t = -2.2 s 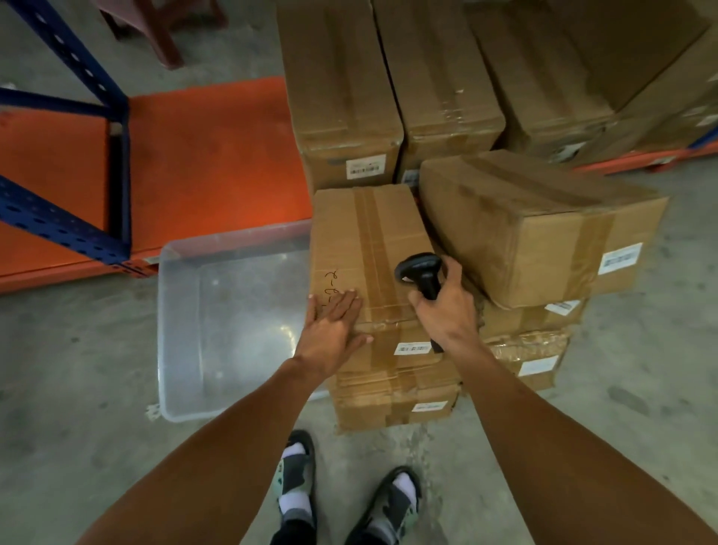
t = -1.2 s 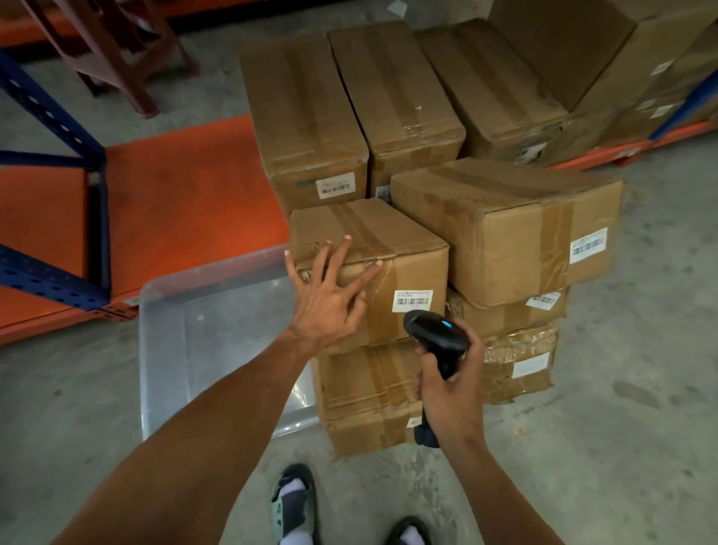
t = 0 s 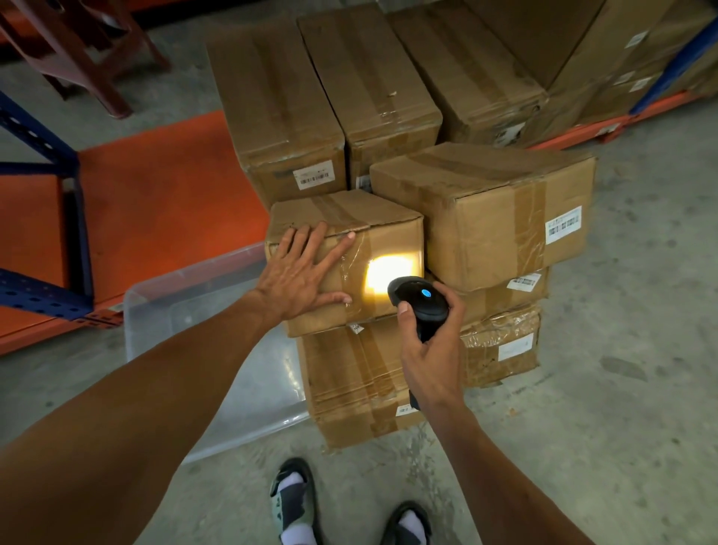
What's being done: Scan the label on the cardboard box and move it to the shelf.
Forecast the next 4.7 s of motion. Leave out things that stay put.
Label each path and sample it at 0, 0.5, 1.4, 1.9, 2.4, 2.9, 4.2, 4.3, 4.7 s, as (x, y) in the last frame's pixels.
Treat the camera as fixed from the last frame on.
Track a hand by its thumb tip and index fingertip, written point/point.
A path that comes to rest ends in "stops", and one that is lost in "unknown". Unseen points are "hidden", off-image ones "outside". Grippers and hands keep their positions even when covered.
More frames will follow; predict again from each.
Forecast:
black handheld barcode scanner: (423, 309) (426, 316) (390, 340) (397, 366) stops
taped cardboard box with handwriting: (346, 258) (343, 263) (296, 290) (283, 290) (284, 289) (283, 319) hidden hidden hidden
left hand: (350, 295)/(346, 231) (344, 300)/(339, 238) (267, 366)/(282, 334) (250, 325)/(251, 305) (256, 326)/(243, 306) (233, 323)/(220, 318) unknown
right hand: (401, 308)/(430, 284) (403, 313)/(437, 292) (377, 337)/(412, 313) (310, 317)/(340, 296) (318, 321)/(333, 300) (338, 309)/(340, 291) unknown

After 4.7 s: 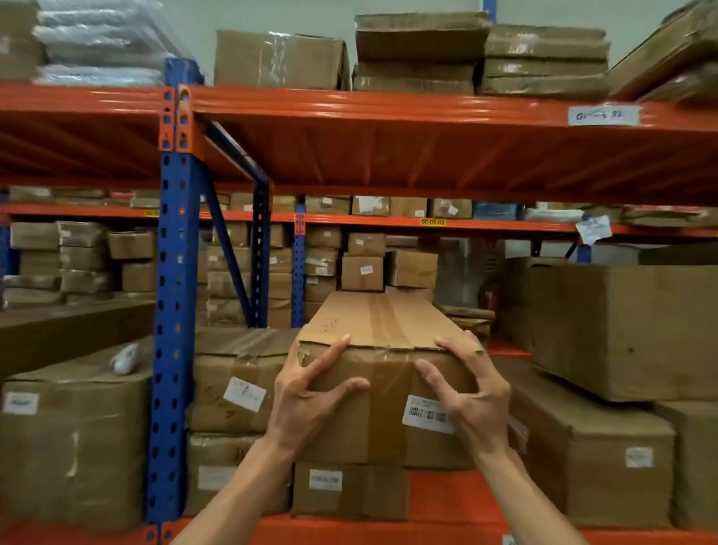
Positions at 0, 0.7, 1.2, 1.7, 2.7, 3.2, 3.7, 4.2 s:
taped cardboard box with handwriting: (385, 380) (351, 377) (355, 375) (355, 378) hidden hidden hidden hidden
left hand: (361, 386)/(346, 334) (337, 385)/(333, 356) (337, 384)/(333, 355) (337, 397)/(327, 367) outside outside outside outside
right hand: (424, 365)/(437, 341) (376, 376)/(386, 351) (380, 385)/(396, 355) (379, 398)/(396, 367) outside outside outside outside

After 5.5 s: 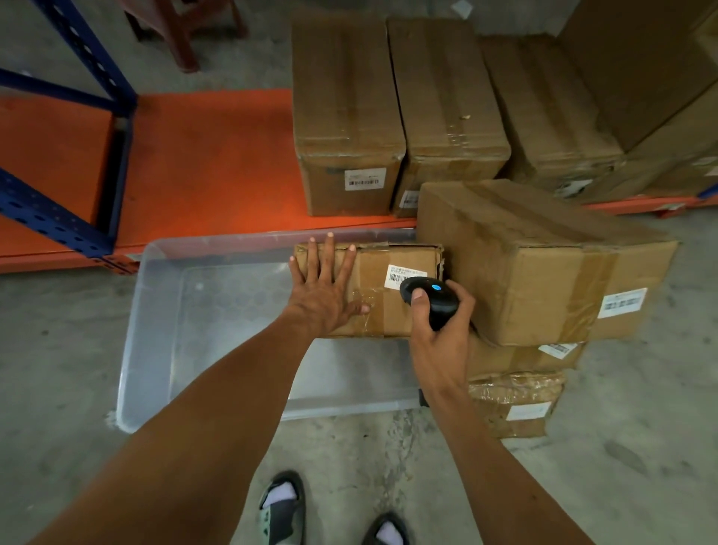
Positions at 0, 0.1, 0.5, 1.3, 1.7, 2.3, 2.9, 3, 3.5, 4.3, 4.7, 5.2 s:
black handheld barcode scanner: (434, 303) (436, 303) (437, 300) (574, 238) (565, 251) (569, 251) (569, 269) stops
taped cardboard box with torn white sticker: (368, 290) (369, 290) (366, 290) (371, 257) (368, 247) (367, 246) (368, 247) (360, 249) (349, 304) (365, 344) (344, 373) hidden
left hand: (369, 303)/(348, 244) (369, 302)/(347, 243) (369, 304)/(347, 245) (374, 272)/(349, 215) (372, 262)/(349, 207) (371, 262)/(347, 207) (369, 260)/(345, 207) (365, 264)/(340, 210) (326, 286)/(313, 282) (346, 364)/(305, 333) (297, 374)/(262, 337) unknown
right hand: (418, 292)/(443, 280) (422, 292)/(447, 281) (411, 302)/(450, 278) (553, 242)/(607, 217) (543, 266)/(608, 233) (543, 266)/(622, 229) (472, 226)/(524, 189) (421, 224)/(455, 195) (381, 282)/(407, 277) (400, 367)/(414, 338) (399, 374)/(415, 338) unknown

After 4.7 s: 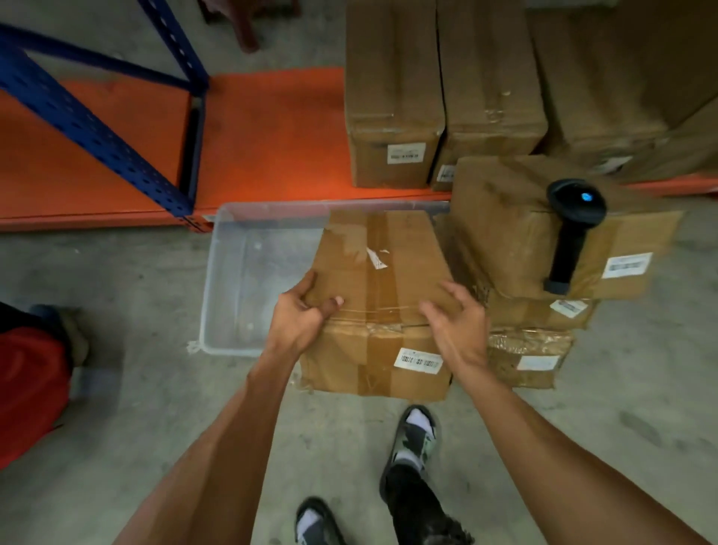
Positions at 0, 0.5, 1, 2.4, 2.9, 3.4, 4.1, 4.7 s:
taped cardboard box with torn white sticker: (378, 301) (247, 116) hidden hidden hidden hidden hidden hidden

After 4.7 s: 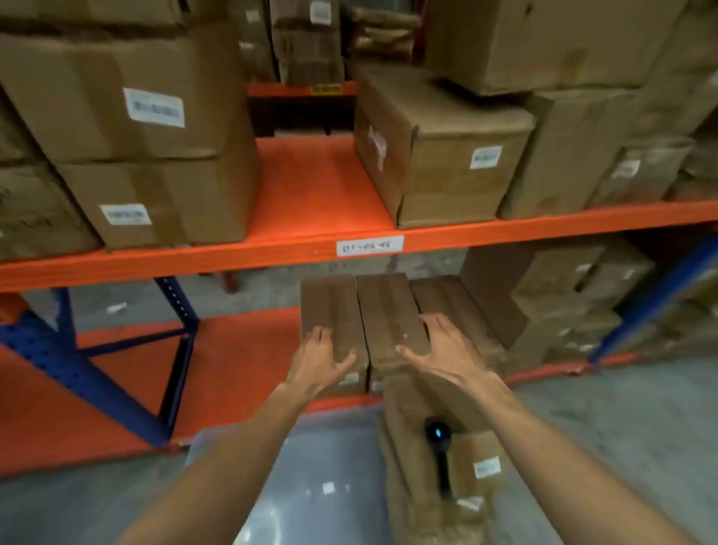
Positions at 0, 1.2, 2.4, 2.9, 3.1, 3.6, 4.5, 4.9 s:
black handheld barcode scanner: (440, 447) (440, 437) (525, 507) (519, 505) (514, 502) (477, 480) (454, 462) (454, 461)
taped cardboard box with barcode label: (449, 438) (451, 420) (469, 452) (465, 451) (451, 451) (410, 448) (398, 445) (401, 446)
left hand: (356, 350)/(331, 339) (421, 447)/(418, 426) (451, 487)/(429, 433) (448, 484)/(430, 431) (423, 479)/(411, 430) (359, 482)/(366, 432) stops
right hand: (397, 347)/(417, 319) (431, 458)/(449, 426) (501, 505)/(523, 490) (495, 510)/(516, 490) (493, 505)/(515, 488) (466, 480)/(483, 468) (457, 480)/(471, 469) (458, 480)/(472, 472)

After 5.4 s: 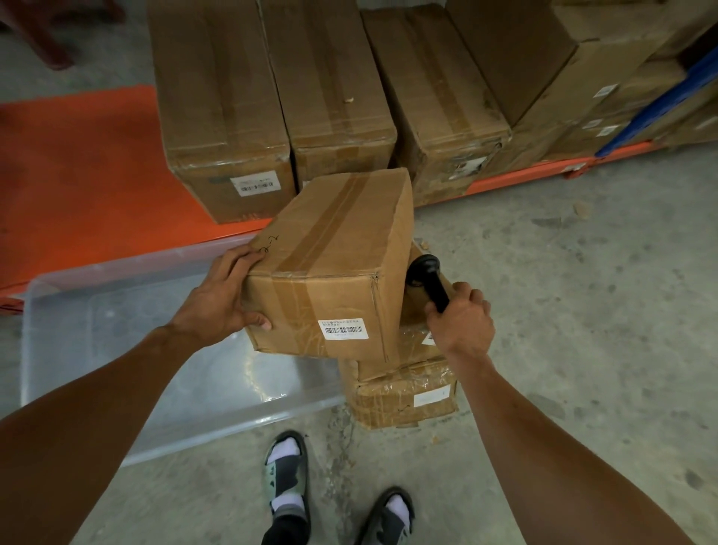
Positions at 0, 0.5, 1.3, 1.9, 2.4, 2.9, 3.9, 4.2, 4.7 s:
black handheld barcode scanner: (431, 282) (410, 283) (410, 283) hidden hidden hidden hidden hidden hidden
taped cardboard box with barcode label: (329, 267) (321, 260) (303, 259) (282, 343) hidden hidden hidden hidden hidden
left hand: (273, 326)/(266, 252) (258, 261)/(265, 253) (246, 248)/(247, 231) (65, 335)/(84, 247) unknown
right hand: (430, 302)/(458, 291) (345, 254)/(386, 233) (362, 255)/(375, 234) (518, 364)/(522, 265) unknown

